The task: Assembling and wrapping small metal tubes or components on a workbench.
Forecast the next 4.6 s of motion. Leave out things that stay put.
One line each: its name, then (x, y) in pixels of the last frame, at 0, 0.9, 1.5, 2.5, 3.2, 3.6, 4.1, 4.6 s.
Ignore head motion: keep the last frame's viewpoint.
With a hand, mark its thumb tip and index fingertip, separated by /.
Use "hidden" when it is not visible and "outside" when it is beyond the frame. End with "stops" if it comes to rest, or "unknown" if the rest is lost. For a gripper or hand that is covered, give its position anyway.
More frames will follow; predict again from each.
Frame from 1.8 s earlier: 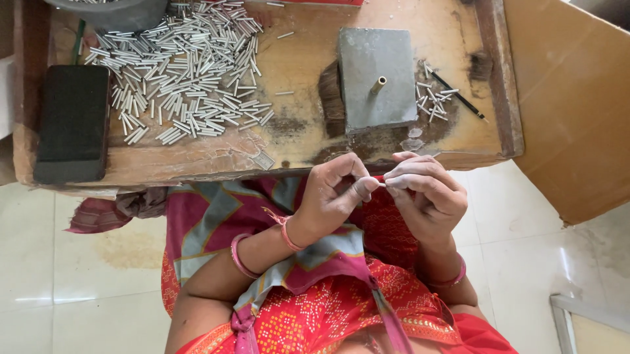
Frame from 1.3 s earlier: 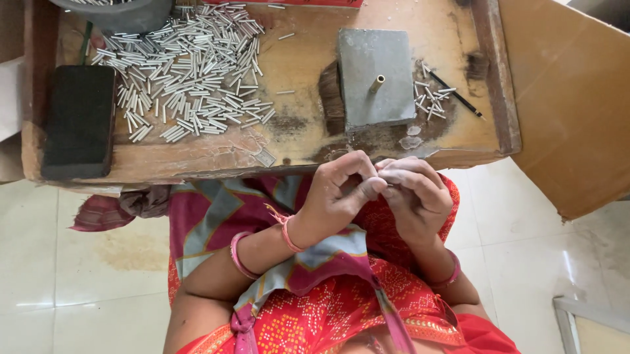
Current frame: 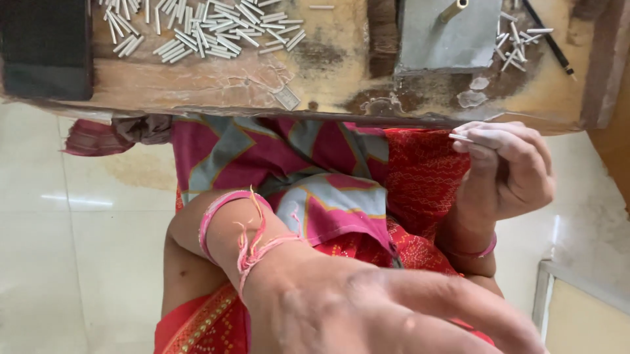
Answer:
small silver metal tube: (461, 138) (530, 50) hidden hidden hidden hidden hidden hidden
small silver metal tube: (321, 7) (321, 7) (321, 7) (321, 7) (321, 7) (381, 52) (462, 114) (463, 148)
left hand: (486, 329)/(497, 304) (396, 42)/outside (374, 37)/(386, 16) (411, 119)/(426, 102) (388, 67)/(394, 57) (342, 46)/(355, 23) (428, 117)/(443, 105) (429, 154)/(444, 136)
right hand: (477, 131)/(476, 129) (521, 50)/(529, 42) (391, 63)/(394, 51) (421, 113)/(414, 109) (429, 110)/(435, 101) (420, 112)/(429, 106) (450, 110)/(440, 106) (447, 153)/(442, 131)

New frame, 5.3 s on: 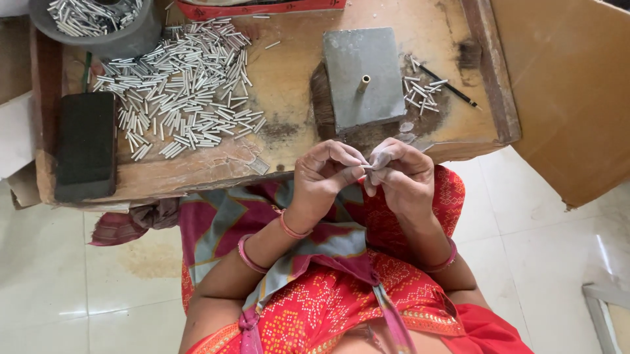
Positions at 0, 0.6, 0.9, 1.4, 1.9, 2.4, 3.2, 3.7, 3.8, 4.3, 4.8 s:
small silver metal tube: (366, 166) (368, 170) (368, 174) (374, 173) (374, 176) (374, 178) (375, 191) (376, 191) (378, 190) (366, 204) (388, 82)
left hand: (361, 170)/(354, 167) (361, 173)/(355, 170) (361, 176)/(355, 170) (362, 173)/(357, 170) (364, 171)/(360, 176) (369, 177)/(363, 177) (372, 187)/(360, 189) (371, 187)/(362, 187) (373, 189)/(361, 188) (367, 209)/(355, 203) (327, 137)/(317, 93)
right hand: (383, 170)/(379, 165) (384, 173)/(381, 166) (381, 173)/(377, 170) (371, 175)/(378, 153) (381, 174)/(385, 169) (380, 179)/(386, 176) (377, 190)/(383, 189) (379, 188)/(384, 185) (383, 186)/(387, 184) (375, 211)/(377, 204) (407, 98)/(411, 88)

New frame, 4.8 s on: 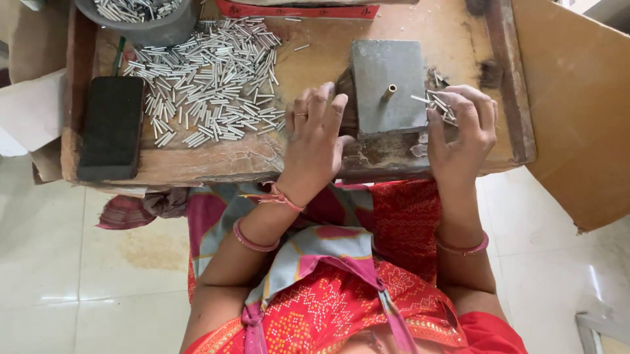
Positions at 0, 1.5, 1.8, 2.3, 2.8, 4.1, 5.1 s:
left hand: (348, 141)/(345, 98) (340, 120)/(338, 114) (335, 118)/(335, 91) (336, 152)/(360, 137) (370, 173)/(369, 169) (276, 116)/(279, 108) (377, 167)/(384, 158)
right hand: (432, 110)/(437, 101) (365, 156)/(367, 149) (357, 174)/(357, 161) (365, 170)/(368, 165) (378, 188)/(374, 171) (375, 166)/(383, 162) (395, 158)/(391, 160)

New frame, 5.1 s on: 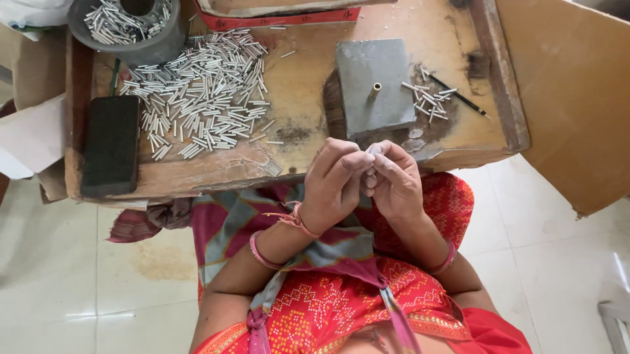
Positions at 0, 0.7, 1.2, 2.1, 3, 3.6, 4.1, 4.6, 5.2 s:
small silver metal tube: (372, 157) (377, 168) (378, 172) (379, 176) (386, 188) (385, 190) (363, 165) (397, 96) (397, 96)
left hand: (361, 164)/(365, 155) (363, 180)/(372, 174) (374, 178)/(366, 174) (373, 180)/(366, 175) (382, 192)/(373, 189) (382, 186)/(371, 190) (363, 172)/(352, 171) (329, 137)/(320, 103) (320, 135)/(322, 117)
right hand: (382, 155)/(377, 156) (388, 178)/(385, 170) (396, 173)/(393, 165) (385, 180)/(393, 157) (391, 185)/(398, 183) (387, 188)/(393, 188) (370, 160)/(371, 157) (350, 138)/(347, 128) (337, 131)/(335, 124)

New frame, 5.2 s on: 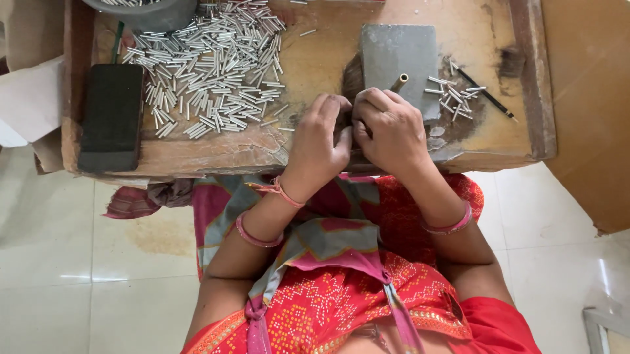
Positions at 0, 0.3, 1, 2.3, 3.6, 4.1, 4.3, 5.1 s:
left hand: (342, 125)/(346, 106) (348, 123)/(347, 113) (363, 145)/(362, 139) (352, 163)/(371, 141) (380, 182)/(379, 181) (381, 182)/(377, 182) (383, 180)/(379, 184) (387, 175)/(382, 177)
right hand: (359, 122)/(358, 114) (359, 118)/(359, 110) (383, 159)/(381, 157) (387, 164)/(386, 160) (382, 188)/(392, 180) (385, 185)/(390, 179) (387, 183)/(393, 178) (391, 177)/(397, 171)

